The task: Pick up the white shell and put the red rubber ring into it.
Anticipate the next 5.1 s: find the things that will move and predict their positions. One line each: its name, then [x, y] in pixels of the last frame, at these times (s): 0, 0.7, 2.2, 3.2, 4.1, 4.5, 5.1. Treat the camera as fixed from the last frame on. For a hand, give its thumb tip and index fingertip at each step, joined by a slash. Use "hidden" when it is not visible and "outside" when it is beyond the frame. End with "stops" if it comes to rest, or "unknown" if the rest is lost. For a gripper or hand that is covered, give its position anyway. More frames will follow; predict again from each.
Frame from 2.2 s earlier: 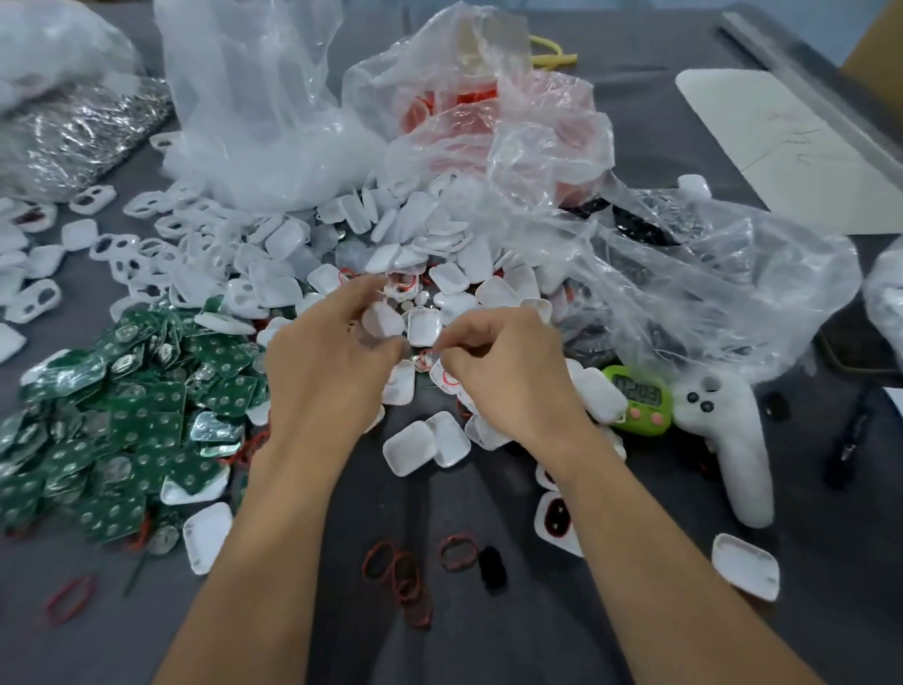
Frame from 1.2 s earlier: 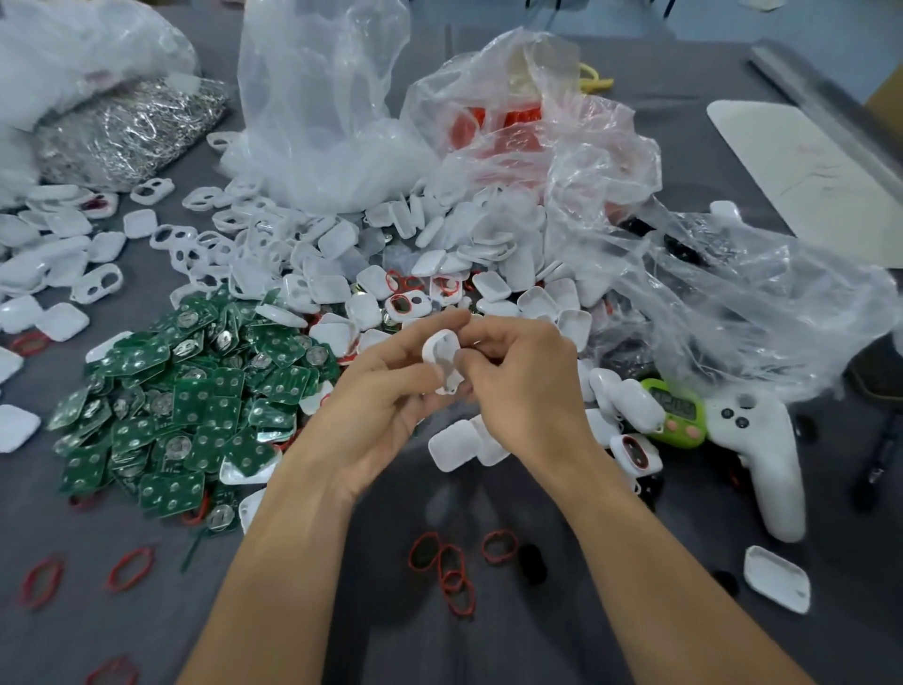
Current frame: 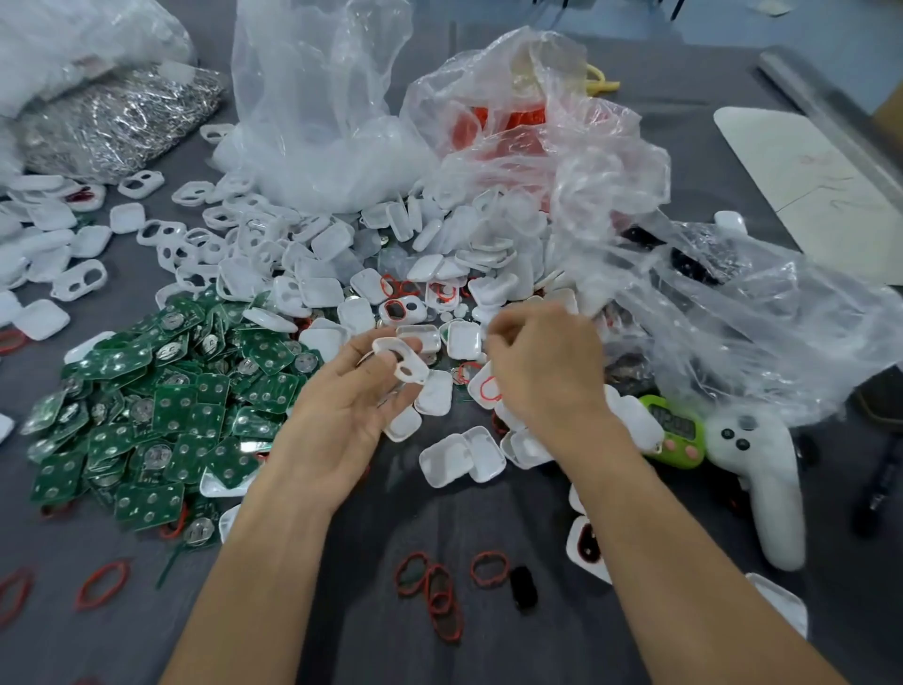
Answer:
white shell with cutouts: [401, 359] [420, 380] [418, 384] [439, 385] [453, 412] [461, 412] [459, 407]
red rubber ring: hidden hidden [427, 382] [446, 383] [458, 398] stops
left hand: [398, 361]/[399, 338] [402, 370]/[432, 345] [448, 401]/[439, 359] [446, 405]/[471, 366] [455, 413]/[474, 378] [466, 434]/[480, 378] [465, 437]/[475, 379]
right hand: [495, 331]/[488, 334] [446, 360]/[452, 334] [453, 370]/[444, 361] [454, 375]/[436, 364] [471, 405]/[462, 405] [483, 406]/[464, 392] [486, 402]/[465, 408]

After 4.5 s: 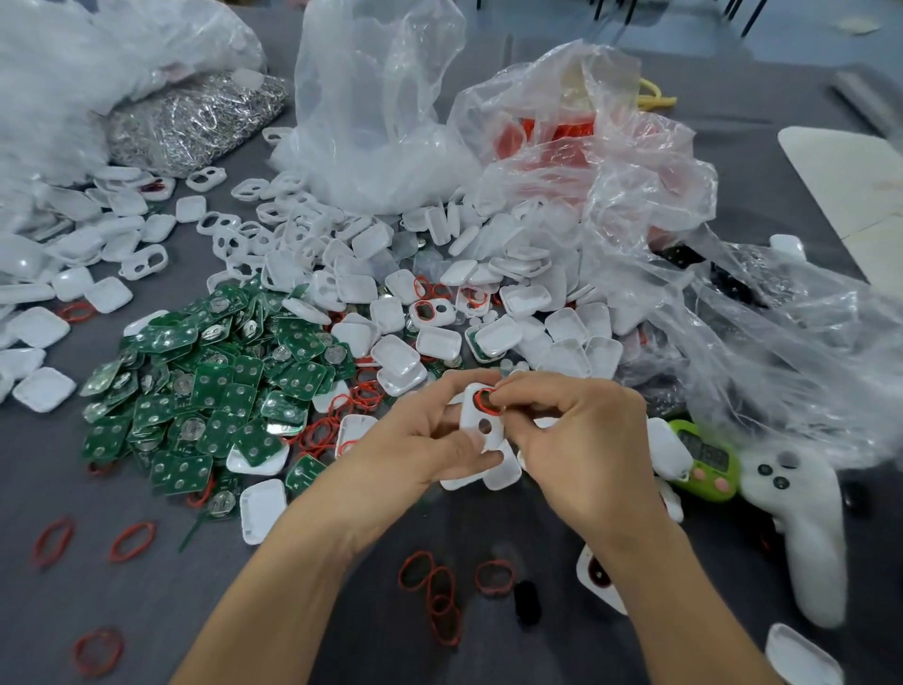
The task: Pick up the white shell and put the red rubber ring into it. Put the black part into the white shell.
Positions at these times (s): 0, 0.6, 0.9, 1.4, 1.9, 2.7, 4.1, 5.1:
white shell with cutouts: [480, 415] [477, 410] [483, 415] [482, 419] [480, 463] [479, 411] [380, 335] [391, 316]
red rubber ring: [485, 401] [483, 400] [488, 403] [486, 406] [487, 451] [475, 393] [378, 337] [386, 315]
left hand: [482, 438]/[502, 383] [481, 440]/[496, 384] [490, 441]/[497, 390] [484, 448]/[507, 390] [469, 491]/[514, 437] [483, 415]/[501, 383] [410, 323]/[406, 321] [417, 322]/[399, 274]
right hand: [502, 411]/[484, 395] [505, 408]/[483, 411] [510, 413]/[497, 417] [504, 408]/[482, 405] [483, 461]/[480, 437] [485, 383]/[471, 362] [504, 367]/[489, 365] [525, 296]/[500, 253]

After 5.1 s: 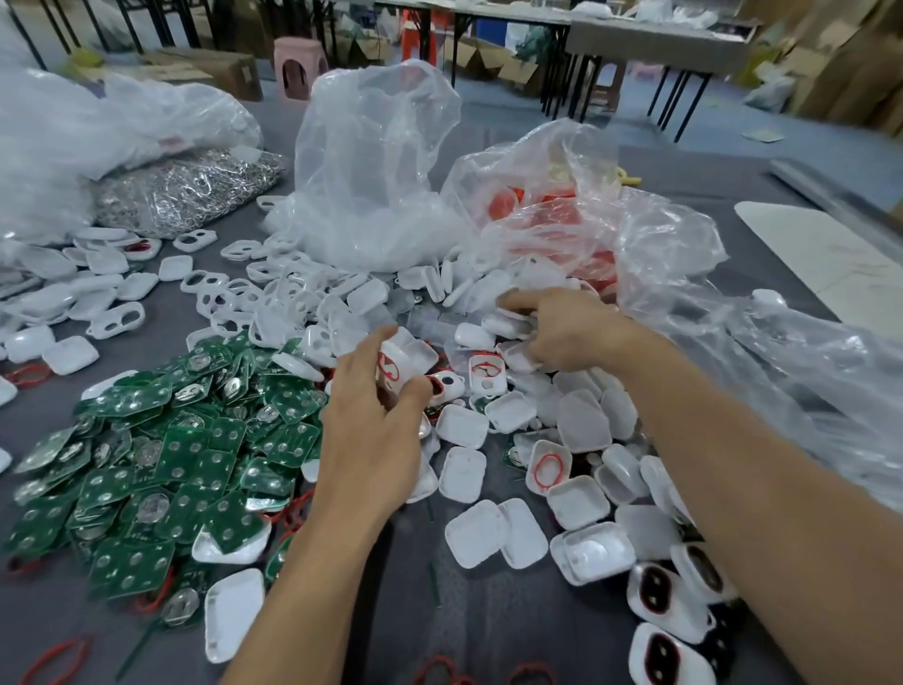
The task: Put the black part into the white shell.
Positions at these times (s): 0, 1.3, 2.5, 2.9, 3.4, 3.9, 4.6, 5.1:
white shell with cutouts: [394, 367] [446, 387] [528, 441] [538, 414] [536, 424] [515, 436] [521, 441] [523, 428]
red rubber ring: [388, 367] [440, 385] [534, 431] [530, 413] [535, 420] [518, 437] [522, 426] [525, 423]
black oval part: outside outside [581, 414] [557, 415] [535, 420] [518, 436] [523, 427] [524, 424]
left hand: [422, 374]/[403, 323] [475, 393]/[454, 359] [530, 422]/[543, 408] [536, 448]/[539, 379] [557, 442]/[542, 380] [548, 446]/[538, 397] [538, 473]/[533, 416] [529, 437]/[530, 416]
right hand: [528, 348]/[499, 307] [563, 669]/[563, 648] [609, 451]/[568, 397] [573, 422]/[553, 425] [543, 419]/[529, 415] [526, 421]/[512, 420] [545, 435]/[518, 426] [541, 418]/[527, 412]

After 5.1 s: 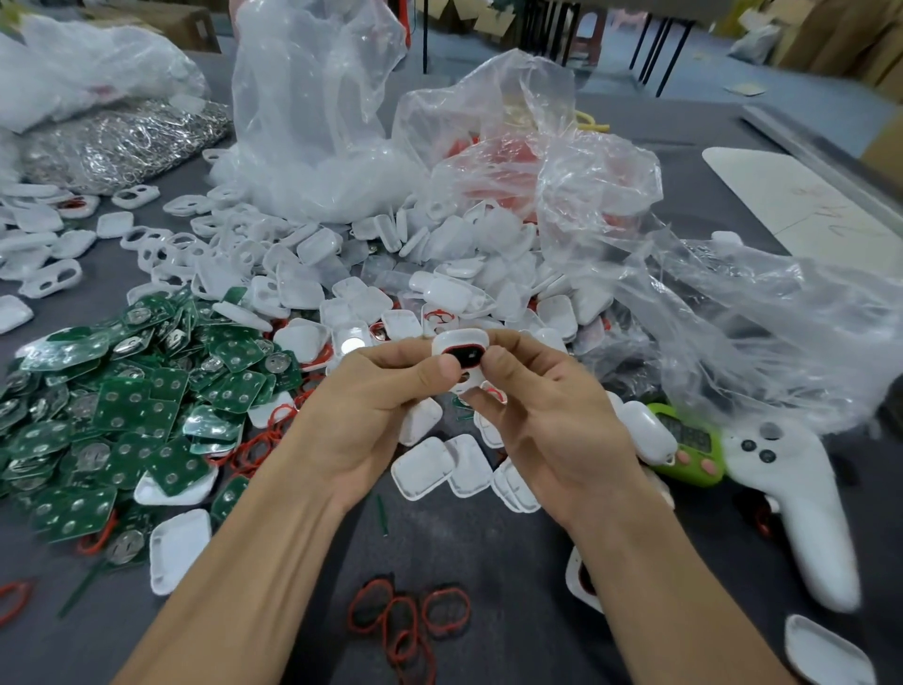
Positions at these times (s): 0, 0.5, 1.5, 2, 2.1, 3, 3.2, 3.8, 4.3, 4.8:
white shell with cutouts: [461, 359] [467, 345] [411, 328] [411, 330] [411, 330] [464, 357] [463, 358] [470, 356] [466, 356] [461, 369]
red rubber ring: [463, 353] [441, 342] [401, 322] [402, 322] [403, 321] hidden hidden hidden hidden hidden
black oval part: [464, 356] [442, 344] [401, 322] [402, 322] [402, 321] [457, 345] [459, 348] [467, 346] [462, 347] [460, 356]
left hand: [465, 365]/[472, 350] [455, 349]/[466, 329] [378, 304]/[424, 298] [381, 300]/[424, 297] [379, 301]/[425, 298] [447, 336]/[477, 317] [449, 339]/[479, 322] [461, 344]/[481, 320] [453, 341]/[479, 318] [443, 333]/[490, 332]
right hand: [479, 348]/[463, 341] [465, 359]/[467, 348] [543, 377]/[530, 384] [543, 377]/[543, 363] [539, 356]/[539, 362] [476, 355]/[478, 340] [471, 359]/[468, 352] [472, 357]/[474, 357] [464, 355]/[484, 362] [461, 359]/[458, 341]

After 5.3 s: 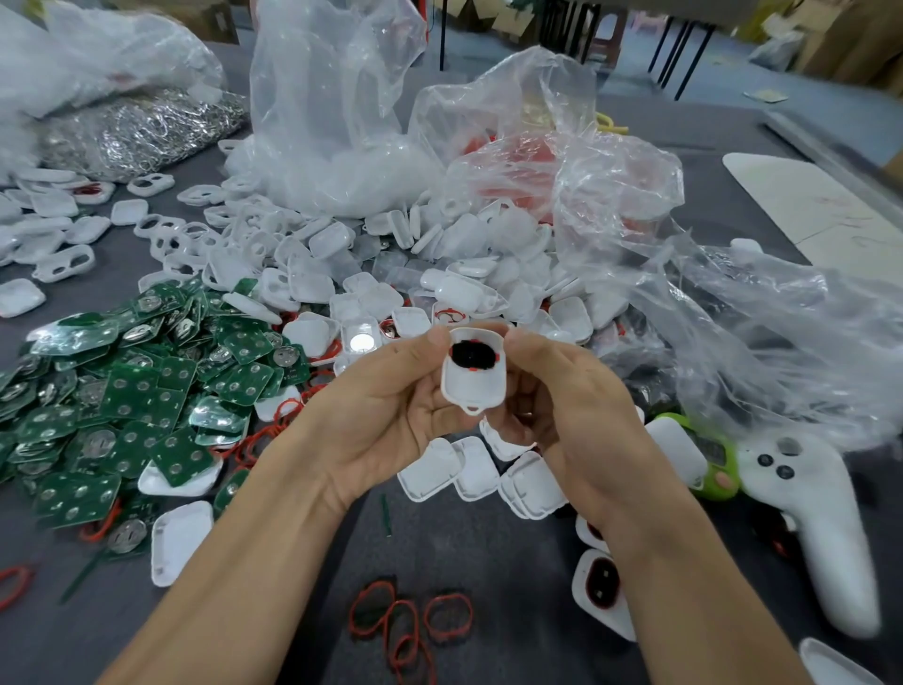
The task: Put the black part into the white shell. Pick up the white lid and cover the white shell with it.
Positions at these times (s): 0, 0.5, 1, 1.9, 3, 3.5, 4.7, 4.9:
white shell with cutouts: [474, 369] [479, 370] [411, 327] [338, 298] [443, 352] [428, 342] [447, 347] [446, 348]
red rubber ring: [474, 356] [475, 356] [407, 313] [330, 289] hidden [423, 329] hidden hidden
black oval part: [474, 354] [474, 356] [407, 313] [330, 288] [434, 337] [423, 328] [434, 337] [437, 338]
translucent white lid: hidden hidden hidden hidden [445, 340] [467, 316] [451, 342] [447, 345]
left hand: [461, 323]/[505, 329] [459, 333]/[500, 337] [388, 298]/[432, 305] [309, 272]/[357, 269] [420, 324]/[457, 316] [405, 314]/[439, 308] [428, 339]/[446, 301] [431, 341]/[448, 302]
right hand: [504, 334]/[457, 350] [478, 353]/[460, 351] [487, 299]/[474, 321] [417, 270]/[410, 266] [451, 318]/[455, 314] [448, 338]/[458, 339] [459, 313]/[458, 306] [455, 316]/[455, 314]

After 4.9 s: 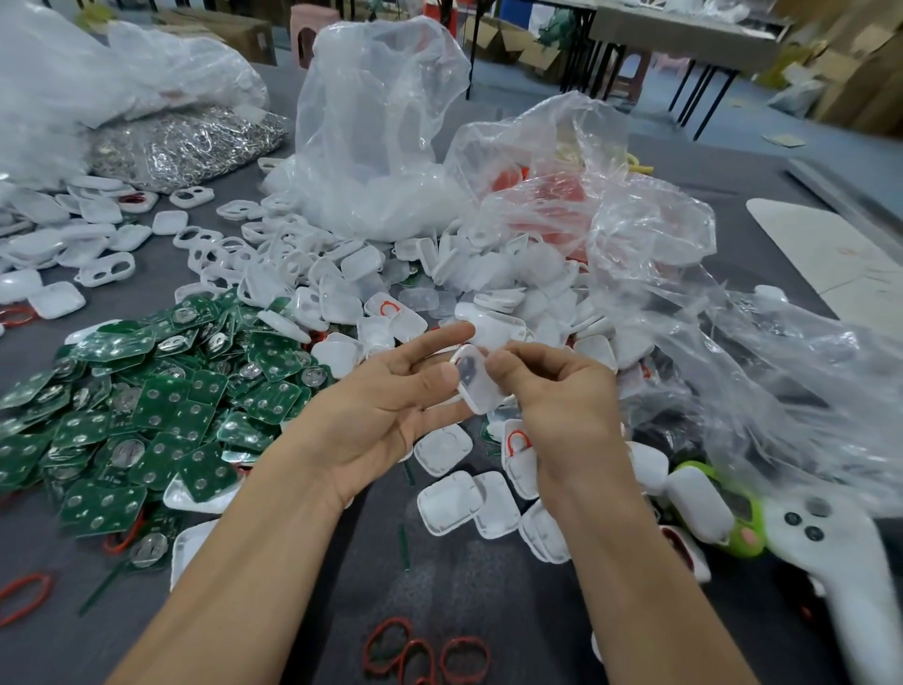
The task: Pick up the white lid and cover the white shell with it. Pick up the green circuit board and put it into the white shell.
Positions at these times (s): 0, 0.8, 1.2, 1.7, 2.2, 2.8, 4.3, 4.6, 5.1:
white shell with cutouts: [476, 380] [467, 372] [469, 361] [463, 373] [427, 332] [425, 334] [471, 392] stops
black oval part: [467, 370] [461, 363] [459, 356] [453, 368] [420, 324] [418, 326] hidden hidden hidden
translucent white lid: [477, 377] [468, 370] [469, 361] [463, 373] [427, 332] [425, 334] hidden hidden hidden
left hand: [462, 373]/[479, 334] [452, 369]/[478, 332] [447, 367]/[467, 323] [451, 359]/[450, 329] [417, 320]/[438, 306] [406, 321]/[428, 306] [458, 352]/[500, 352] [459, 357]/[501, 360] [465, 359]/[501, 359]
right hand: [485, 348]/[488, 348] [477, 336]/[486, 370] [485, 368]/[488, 365] [474, 379]/[477, 380] [473, 367]/[475, 382] [490, 430]/[470, 424] [498, 366]/[500, 353] [497, 360]/[491, 351] [485, 363]/[483, 346]

